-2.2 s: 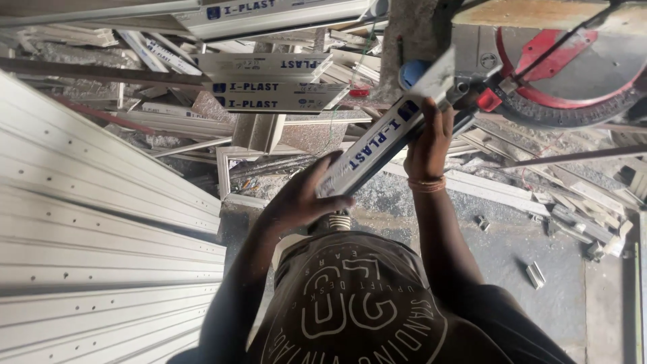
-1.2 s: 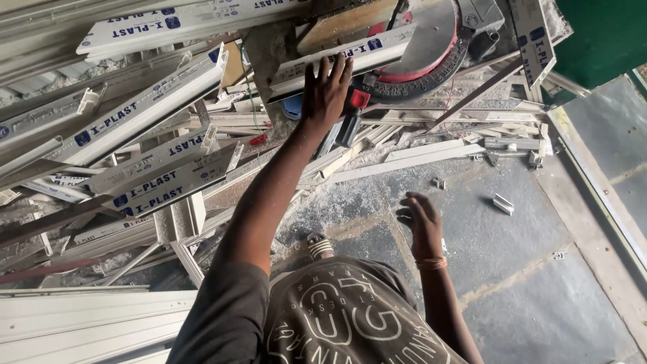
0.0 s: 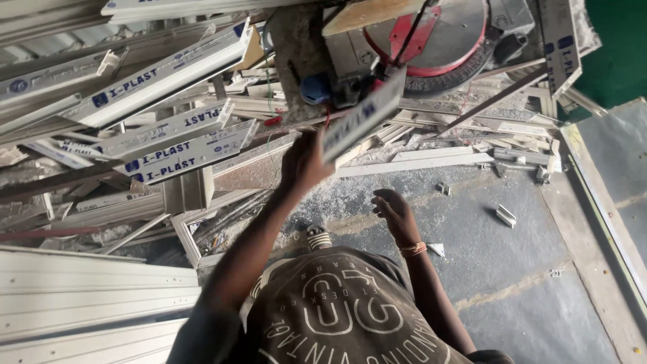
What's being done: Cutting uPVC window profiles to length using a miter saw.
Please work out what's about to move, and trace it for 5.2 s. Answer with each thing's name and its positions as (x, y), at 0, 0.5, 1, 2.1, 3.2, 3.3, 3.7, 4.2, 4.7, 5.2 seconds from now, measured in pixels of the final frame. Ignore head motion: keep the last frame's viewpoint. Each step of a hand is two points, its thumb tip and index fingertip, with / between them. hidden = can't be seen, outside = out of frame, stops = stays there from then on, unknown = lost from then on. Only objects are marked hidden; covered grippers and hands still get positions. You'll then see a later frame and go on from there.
short mitred I-PLAST profile: (359, 121) (249, 258) outside (259, 268) (100, 224) (87, 223) (90, 209) (159, 250) stops
dusty brown board: (243, 174) (243, 174) (243, 174) (243, 174) (243, 174) (243, 174) (243, 174) (243, 174) (243, 174) (197, 190)
left hand: (332, 166)/(322, 130) (274, 277)/(253, 269) (246, 354)/(247, 360) (302, 302)/(304, 290) (193, 193)/(197, 190) (174, 185)/(182, 183) (165, 183)/(163, 189) (199, 188)/(186, 186) (214, 212)/(197, 204) (234, 227)/(235, 224)
right hand: (378, 200)/(374, 193) (320, 224)/(318, 219) (326, 232)/(332, 234) (266, 272)/(273, 267) (173, 175)/(175, 175) (162, 166)/(162, 170) (183, 151)/(182, 151) (185, 163)/(184, 161) (200, 164)/(198, 150) (226, 151)/(233, 146)

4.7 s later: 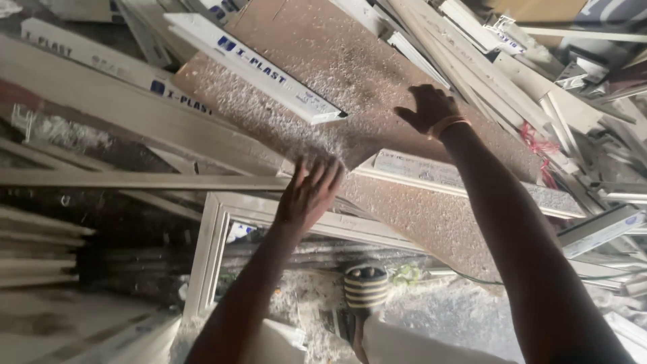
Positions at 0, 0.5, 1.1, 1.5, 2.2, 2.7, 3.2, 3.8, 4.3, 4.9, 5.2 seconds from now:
dusty brown board: (354, 116) (361, 146) (333, 237) (349, 254) stops
dust-covered mitred white profile: (470, 182) (470, 182) (428, 301) (421, 304) (437, 322) (473, 326) outside stops
small white profile offcut: hidden hidden (389, 145) (389, 145) (390, 137) (391, 132) (429, 128) hidden hidden hidden hidden
wide white I-PLAST profile: hidden hidden (498, 164) (498, 164) (498, 164) (498, 164) (498, 164) (521, 160) (507, 147) (456, 180) (456, 180)
long thin beige strip: (470, 86) (470, 86) (470, 86) (470, 86) (470, 86) (470, 86) (470, 86) (470, 86) (470, 86) (470, 86) (474, 152)
left hand: (333, 194)/(334, 161) (335, 244)/(349, 249) (289, 329)/(324, 335) (300, 348)/(310, 340) (285, 359)/(293, 327) (291, 313)/(296, 298) (288, 274)/(286, 220) (290, 254)/(278, 186) (291, 239)/(282, 179) (287, 241)/(274, 178) (290, 239)/(276, 181)
right hand: (395, 107)/(409, 86) (431, 129)/(443, 131) (351, 193)/(370, 183) (371, 178)/(370, 186) (342, 147)/(337, 148) (380, 133)/(393, 113) (417, 139)/(429, 126) (482, 141)/(511, 134) (467, 141)/(508, 129) (443, 120)/(467, 110) (428, 122)/(452, 104)

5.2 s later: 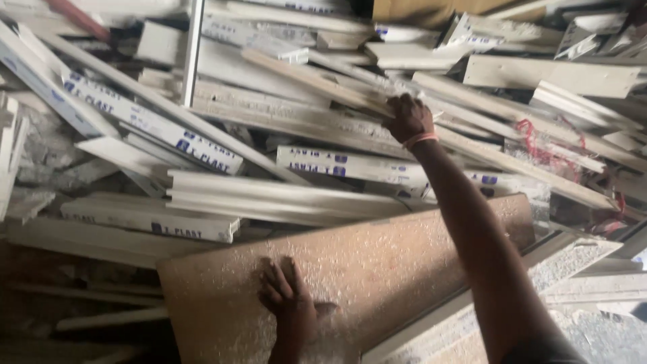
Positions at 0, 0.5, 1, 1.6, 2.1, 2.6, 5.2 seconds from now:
long thin beige strip: (425, 126) (394, 134) (427, 191) (178, 230) stops
mitred PLAST profile with black seal: (253, 38) (253, 38) (253, 38) (253, 38) (122, 147) (128, 143) hidden
left hand: (338, 303)/(290, 262) (333, 305)/(284, 261) (350, 323)/(301, 275) (369, 361)/(309, 333) (333, 348)/(302, 347) (351, 326)/(315, 324) (395, 318)/(329, 296)
right hand: (381, 128)/(388, 102) (369, 148)/(372, 121) (370, 185)/(376, 157) (244, 150)/(244, 112) (203, 139)/(214, 107) (220, 123)/(232, 106) unknown

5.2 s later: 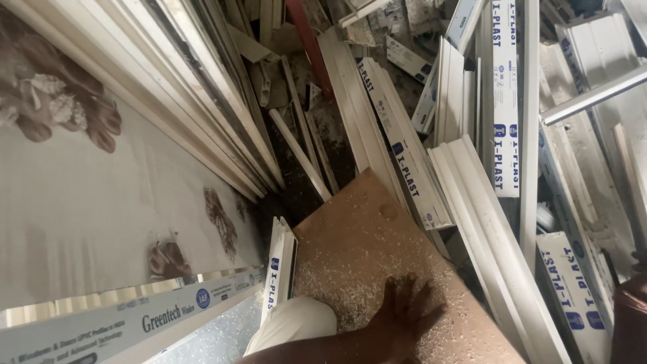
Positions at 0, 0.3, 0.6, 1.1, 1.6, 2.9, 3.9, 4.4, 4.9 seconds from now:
mitred PLAST profile with black seal: hidden hidden (615, 140) (573, 289) outside outside outside hidden hidden
left hand: outside/(441, 305) (422, 354)/(437, 284) (428, 358)/(449, 284) (433, 357)/(458, 281) (419, 350)/(454, 283) outside/(510, 354) outside unknown

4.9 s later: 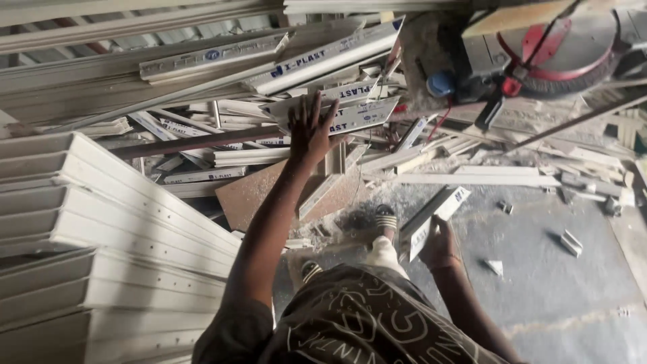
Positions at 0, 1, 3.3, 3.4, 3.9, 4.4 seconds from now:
mitred PLAST profile with black seal: (433, 222) (455, 184) (452, 188) (455, 197) (432, 190) (427, 152)
left hand: (343, 137)/(329, 97) (329, 151)/(316, 109) unknown
right hand: (434, 214)/(421, 210) (454, 167)/(440, 183) (471, 197)/(450, 212) (465, 191)/(444, 208) (443, 197)/(427, 198) (438, 179)/(430, 158)

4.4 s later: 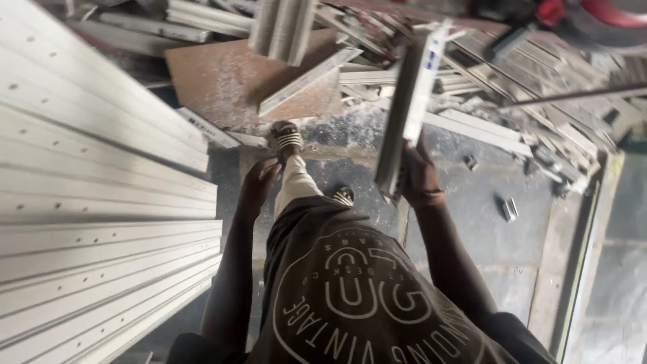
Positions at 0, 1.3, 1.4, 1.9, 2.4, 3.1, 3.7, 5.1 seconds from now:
mitred PLAST profile with black seal: (409, 111) (398, 71) (393, 70) (409, 94) (514, 165) (568, 238) (563, 216) hidden
left hand: (277, 169)/(275, 162) (287, 17)/(290, 1) (292, 19)/outside (279, 36)/(282, 21) (406, 181)/(439, 130) (465, 236)/(498, 208) (454, 206)/(467, 177) (265, 125)/(265, 128)
right hand: (406, 149)/(411, 119) (382, 82)/(376, 76) (373, 79)/(366, 74) (395, 101)/(395, 88) (463, 171)/(468, 148) (518, 239)/(534, 204) (495, 213)/(516, 196) (430, 202)/(427, 200)

